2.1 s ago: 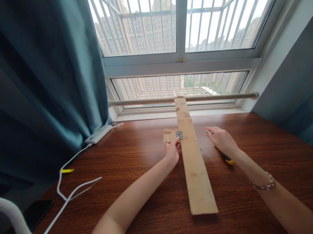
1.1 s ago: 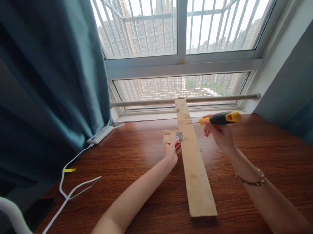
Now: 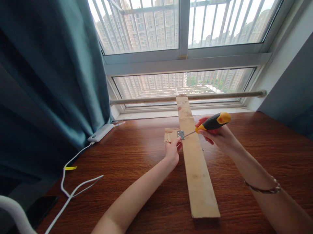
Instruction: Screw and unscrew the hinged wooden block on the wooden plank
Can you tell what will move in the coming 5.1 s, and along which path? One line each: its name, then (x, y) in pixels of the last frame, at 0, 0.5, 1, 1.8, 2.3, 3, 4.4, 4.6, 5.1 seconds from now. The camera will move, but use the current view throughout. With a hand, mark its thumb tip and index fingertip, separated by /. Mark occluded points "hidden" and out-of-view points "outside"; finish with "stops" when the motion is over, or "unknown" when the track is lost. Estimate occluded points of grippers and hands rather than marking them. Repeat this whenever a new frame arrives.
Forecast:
yellow and black screwdriver: (207, 125) (205, 123) (202, 126) (220, 136) (223, 150) stops
small metal screw: (203, 150) (203, 150) (203, 150) (203, 150) (203, 150) (203, 150) (203, 146) (203, 145) (191, 126)
right hand: (199, 130)/(200, 122) (199, 127)/(203, 123) (196, 132)/(198, 120) (215, 137)/(213, 129) (227, 151)/(218, 147) (227, 151)/(217, 148) (203, 145)/(200, 145) (204, 144)/(202, 144) (192, 124)/(190, 124)

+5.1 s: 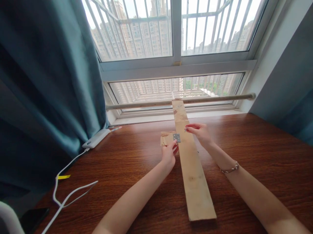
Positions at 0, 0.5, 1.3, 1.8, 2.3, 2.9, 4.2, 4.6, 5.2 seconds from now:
yellow and black screwdriver: (216, 151) (216, 151) (216, 151) (216, 151) (214, 148) (215, 116) (194, 116) (193, 117) (189, 119)
small metal screw: (186, 129) (176, 132) (175, 135) (174, 135) hidden hidden hidden hidden hidden
right hand: (187, 127)/(186, 127) (177, 132)/(175, 133) (177, 133)/(175, 136) (175, 135)/(173, 135) (208, 144)/(210, 136) (215, 122)/(214, 110) (189, 116)/(192, 124) (187, 118)/(189, 124) (186, 125)/(189, 115)

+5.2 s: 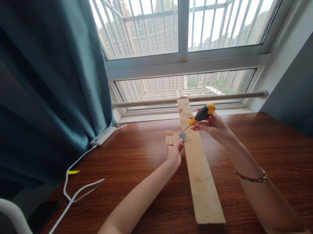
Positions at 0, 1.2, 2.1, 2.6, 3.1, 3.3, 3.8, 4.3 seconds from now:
yellow and black screwdriver: (198, 118) (205, 119) (221, 149) stops
small metal screw: hidden hidden (205, 152) (205, 152) (205, 152) (205, 152) (205, 141) (186, 137)
left hand: (183, 140)/(179, 137) (183, 140)/(179, 138) (183, 140)/(179, 139) (182, 141)/(178, 140) (180, 142)/(177, 143) (180, 142)/(177, 143) (180, 142)/(177, 142) (174, 140)/(175, 138)
right hand: (195, 124)/(197, 114) (199, 119)/(202, 120) (226, 152)/(216, 151) (227, 152)/(217, 151) (227, 149)/(218, 144) (213, 146)/(209, 146) (205, 140)/(204, 142) (187, 138)/(186, 137)

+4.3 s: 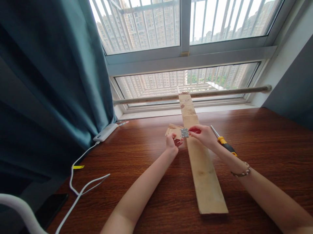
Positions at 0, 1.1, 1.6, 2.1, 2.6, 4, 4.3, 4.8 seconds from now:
yellow and black screwdriver: (224, 143) (224, 143) (221, 139) (229, 119) (223, 104) (203, 116) (210, 112) (205, 114)
left hand: (177, 135)/(177, 134) (182, 136)/(180, 136) stops
right hand: (190, 133)/(189, 132) (185, 137)/(181, 139) (214, 135)/(215, 126) (235, 123)/(226, 114) (221, 100)/(216, 106) (196, 118)/(198, 120) (203, 113)/(201, 117) (199, 115)/(199, 116)

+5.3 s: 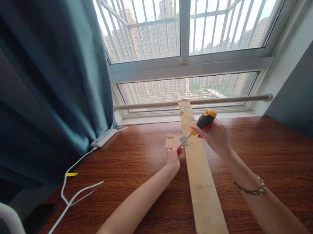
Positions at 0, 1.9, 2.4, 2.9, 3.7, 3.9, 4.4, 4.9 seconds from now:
yellow and black screwdriver: (199, 126) hidden hidden hidden (198, 132) (197, 143) (203, 129) (207, 126)

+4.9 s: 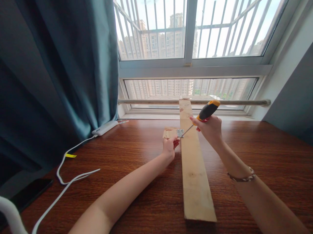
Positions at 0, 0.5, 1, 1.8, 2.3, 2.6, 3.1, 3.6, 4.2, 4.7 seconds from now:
yellow and black screwdriver: (202, 116) (199, 120) (204, 117) (202, 118) (201, 117) (200, 117) (198, 118) (194, 119) (202, 118) (221, 139)
right hand: (191, 117)/(196, 124) (191, 127)/(193, 124) (193, 117)/(196, 123) (191, 123)/(193, 120) (191, 118)/(194, 125) (190, 118)/(193, 124) (188, 121)/(191, 119) (187, 124)/(190, 121) (193, 116)/(196, 123) (224, 139)/(213, 133)

